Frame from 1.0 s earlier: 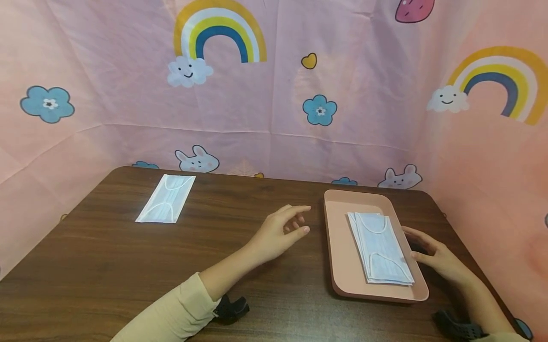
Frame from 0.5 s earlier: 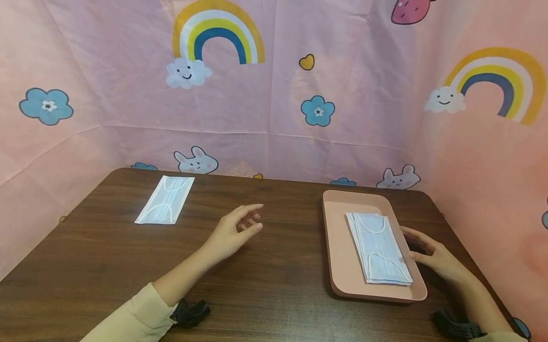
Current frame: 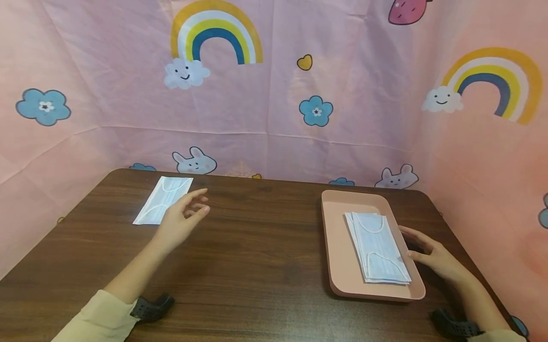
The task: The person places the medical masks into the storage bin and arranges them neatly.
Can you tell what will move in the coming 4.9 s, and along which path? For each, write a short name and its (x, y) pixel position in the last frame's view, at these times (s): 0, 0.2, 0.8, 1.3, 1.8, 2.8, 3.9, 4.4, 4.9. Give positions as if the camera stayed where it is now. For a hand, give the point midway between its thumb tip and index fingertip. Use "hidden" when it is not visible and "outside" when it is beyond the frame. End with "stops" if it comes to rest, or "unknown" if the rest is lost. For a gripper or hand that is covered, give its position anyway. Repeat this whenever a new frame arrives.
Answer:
light blue medical mask: (164, 200) (164, 200) (164, 200) (164, 200) (164, 200) (162, 201) (162, 190) (181, 187) (202, 187)
left hand: (200, 198) (184, 191) (145, 185) (136, 190) (143, 194) (140, 197) (143, 186) (162, 183) (185, 182)

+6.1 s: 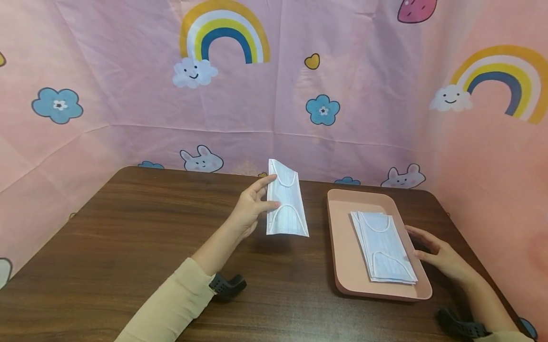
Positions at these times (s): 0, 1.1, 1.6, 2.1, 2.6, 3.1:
light blue medical mask: (286, 199) (348, 214) (367, 227) (381, 237) (385, 245) (384, 246)
left hand: (269, 190) (333, 204) (353, 215) (368, 226) (370, 232) (367, 236)

